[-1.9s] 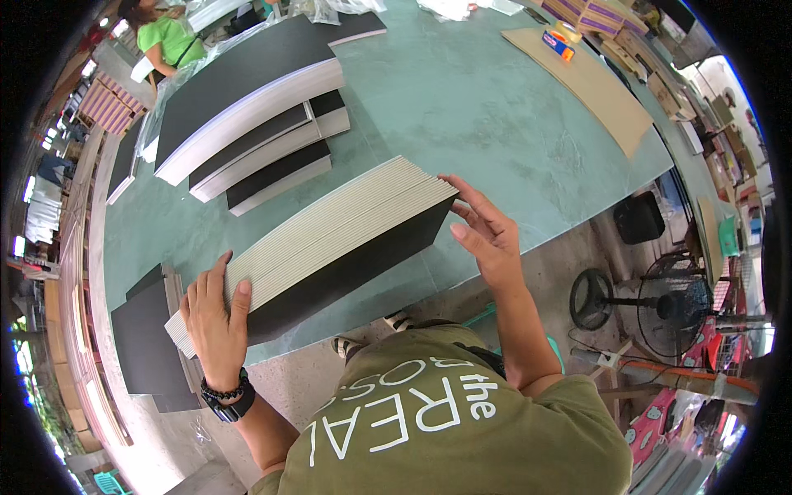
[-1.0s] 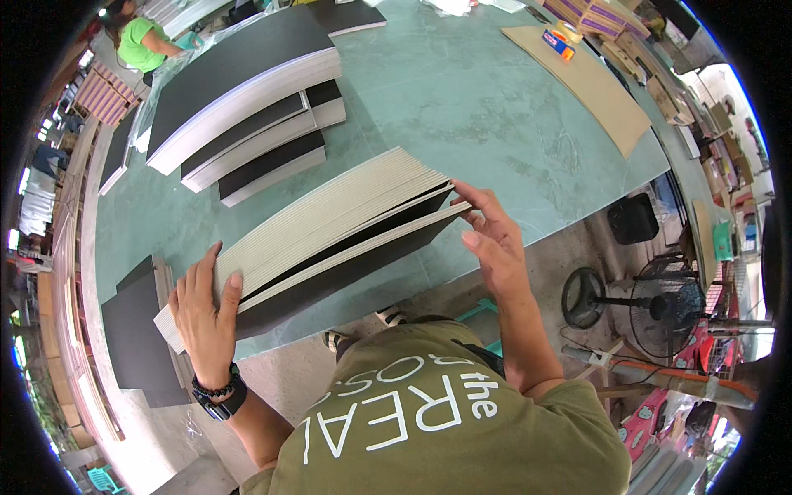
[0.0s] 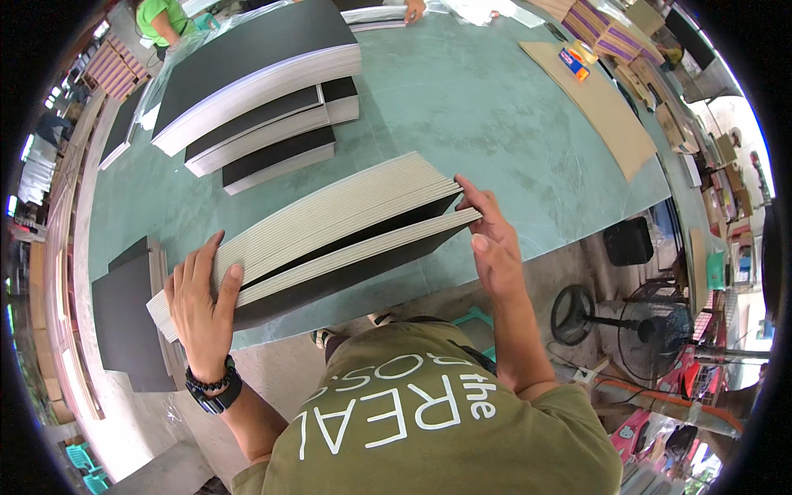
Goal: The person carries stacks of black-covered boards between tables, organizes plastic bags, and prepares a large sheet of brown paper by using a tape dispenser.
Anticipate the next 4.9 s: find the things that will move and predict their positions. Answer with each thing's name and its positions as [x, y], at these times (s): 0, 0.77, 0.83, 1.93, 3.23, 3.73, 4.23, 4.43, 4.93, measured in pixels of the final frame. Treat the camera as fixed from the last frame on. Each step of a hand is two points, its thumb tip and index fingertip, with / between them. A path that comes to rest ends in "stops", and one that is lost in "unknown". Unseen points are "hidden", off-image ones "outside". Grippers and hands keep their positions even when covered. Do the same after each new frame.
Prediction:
left hand: [239, 266]/[216, 238] [240, 265]/[217, 239] [239, 264]/[217, 238] [232, 264]/[218, 235] [227, 263]/[222, 241] stops
right hand: [474, 243]/[460, 181] [470, 240]/[459, 185] [470, 241]/[462, 186] [460, 236]/[450, 179] [474, 231]/[445, 177] [468, 232]/[446, 181] [469, 227]/[442, 171] [469, 228]/[442, 174] [460, 223]/[436, 172]

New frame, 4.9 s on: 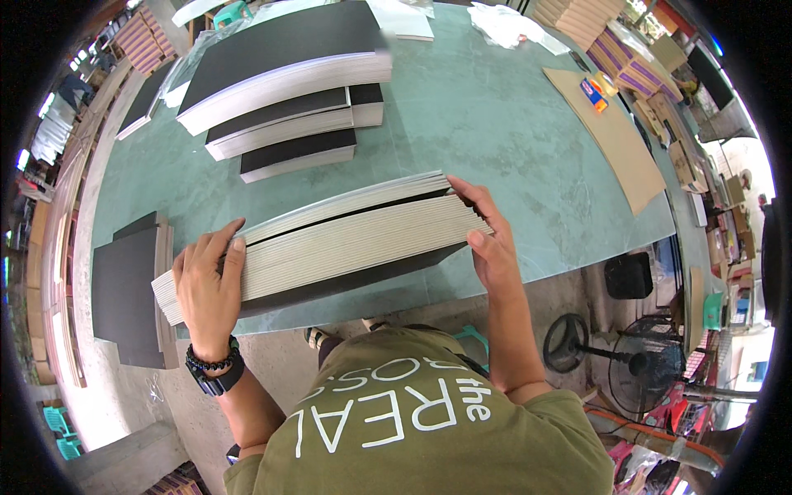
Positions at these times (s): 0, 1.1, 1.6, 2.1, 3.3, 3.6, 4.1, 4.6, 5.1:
stack of black-covered boards: [330, 247] [319, 246] [264, 319] outside outside outside outside stops
left hand: [236, 242]/[237, 224] [235, 317]/[202, 272] [214, 382]/[217, 376] outside outside outside outside outside outside
right hand: [471, 235]/[453, 184] [428, 244]/[436, 210] [336, 224]/[334, 216] [188, 485]/[181, 464] unknown

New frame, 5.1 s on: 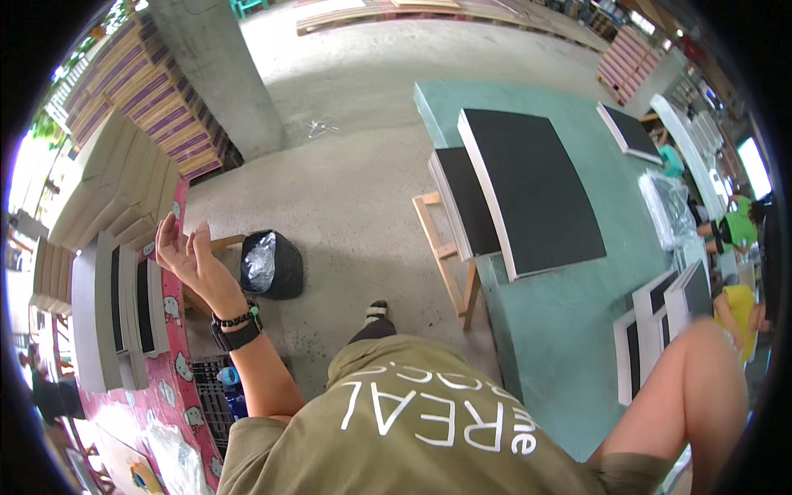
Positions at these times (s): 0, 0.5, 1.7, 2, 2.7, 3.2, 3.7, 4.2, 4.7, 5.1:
stack of black-covered boards: [532, 188] [532, 188] [333, 246] [137, 327] [81, 316] [87, 321] stops
stack of black-covered boards: [463, 202] [463, 202] [463, 202] [463, 202] [463, 202] [463, 202] [463, 202] [504, 199] [478, 243] [478, 243]
left hand: [204, 223]/[177, 213] [364, 113]/[356, 98] [241, 291]/[257, 291] [112, 385]/[124, 379] [67, 333]/[77, 337] [66, 379]/[69, 371] [234, 299]/[255, 281] [447, 208]/[438, 218] [409, 231]/[415, 236] [396, 246]/[408, 252]
right hand: [588, 423]/[593, 351] [637, 350]/[673, 210] [499, 200]/[474, 199] [272, 219]/[269, 211] [96, 275]/[112, 265] [214, 289]/[226, 274] [478, 209]/[490, 203] [588, 224]/[586, 230] [560, 248]/[553, 256] [545, 228]/[545, 231]

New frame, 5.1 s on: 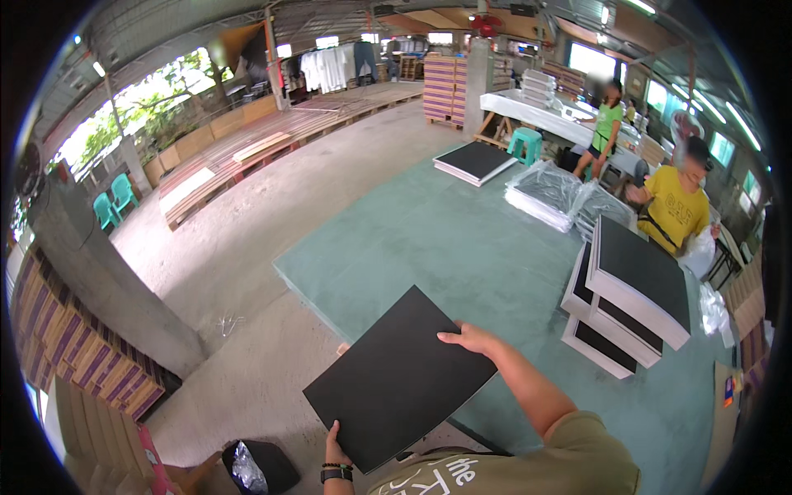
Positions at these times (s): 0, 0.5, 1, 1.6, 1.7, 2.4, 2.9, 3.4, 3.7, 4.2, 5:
stack of black-covered boards: [398, 377] [316, 465] hidden hidden hidden hidden hidden hidden hidden hidden hidden
left hand: [335, 423]/[348, 418] outside unknown
right hand: [440, 336]/[446, 329] [340, 386]/[336, 369] unknown

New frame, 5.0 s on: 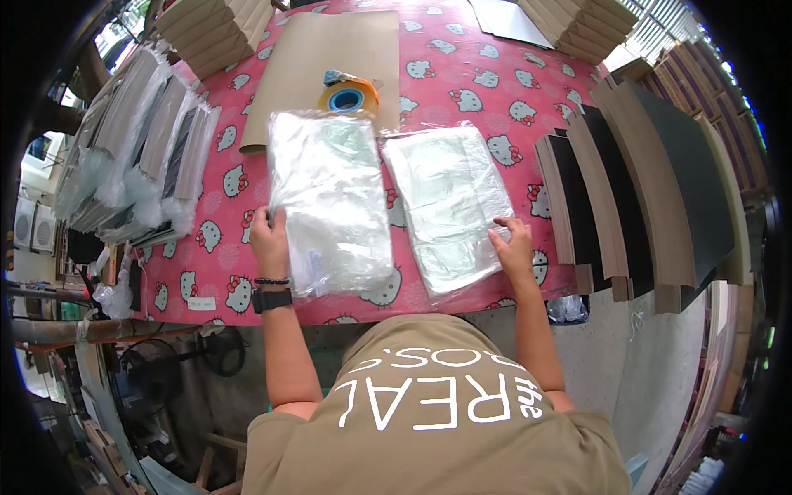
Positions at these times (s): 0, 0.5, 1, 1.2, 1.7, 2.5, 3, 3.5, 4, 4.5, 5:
bundle of clear plastic bags: [329, 204] [313, 218] [326, 220] [330, 227] [333, 224] [337, 235] [337, 235] [334, 224] [387, 265] [456, 199] [460, 201]
bundle of clear plastic bags: [448, 208] [456, 193] [460, 194] [460, 194] [460, 194] [460, 194] [460, 194] [460, 194] [460, 194] hidden hidden
left hand: [293, 214]/[279, 209] [356, 280]/[337, 241] [356, 231]/[362, 214] [302, 276]/[301, 251] [326, 341]/[335, 334] [334, 395]/[331, 391] [367, 410]/[362, 407] [302, 280]/[276, 267] [357, 276]/[347, 264] [411, 225]/[391, 211] [437, 207]/[423, 178]
right hand: [491, 234]/[497, 221] [431, 262]/[441, 233] [383, 282]/[380, 263] [375, 292]/[373, 273] [360, 313]/[356, 302] [380, 398]/[372, 396] [432, 424]/[423, 423] [392, 259]/[394, 238] [455, 297]/[450, 279] [502, 234]/[521, 204] [491, 225]/[511, 199]

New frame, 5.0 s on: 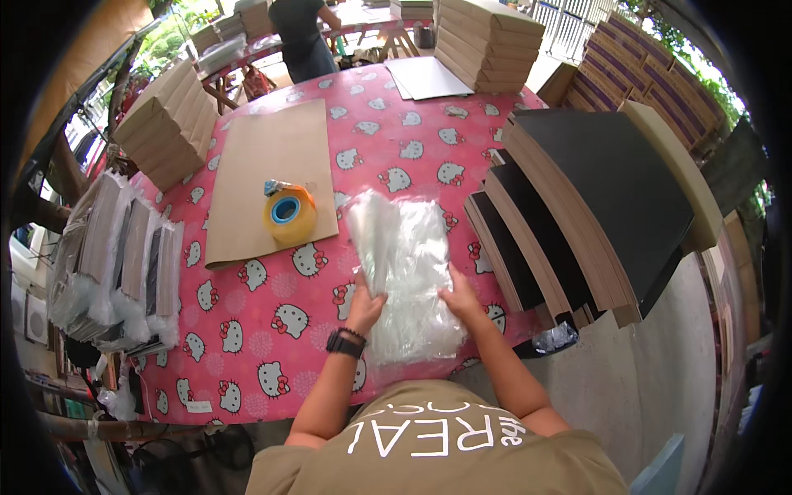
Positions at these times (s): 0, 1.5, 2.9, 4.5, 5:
bundle of clear plastic bags: [406, 278] [689, 69] [686, 178] [639, 178] [639, 178]
yellow tape roll with dispenser: [288, 213] [288, 213] [288, 213] [383, 140] [431, 182]
large brown paper sheet: [272, 177] [272, 177] [272, 177] [254, 202] [240, 253]
right hand: [440, 292]/[454, 261] [483, 368]/[482, 349] [645, 302]/[647, 286] [379, 160]/[396, 151] [390, 227]/[410, 195]

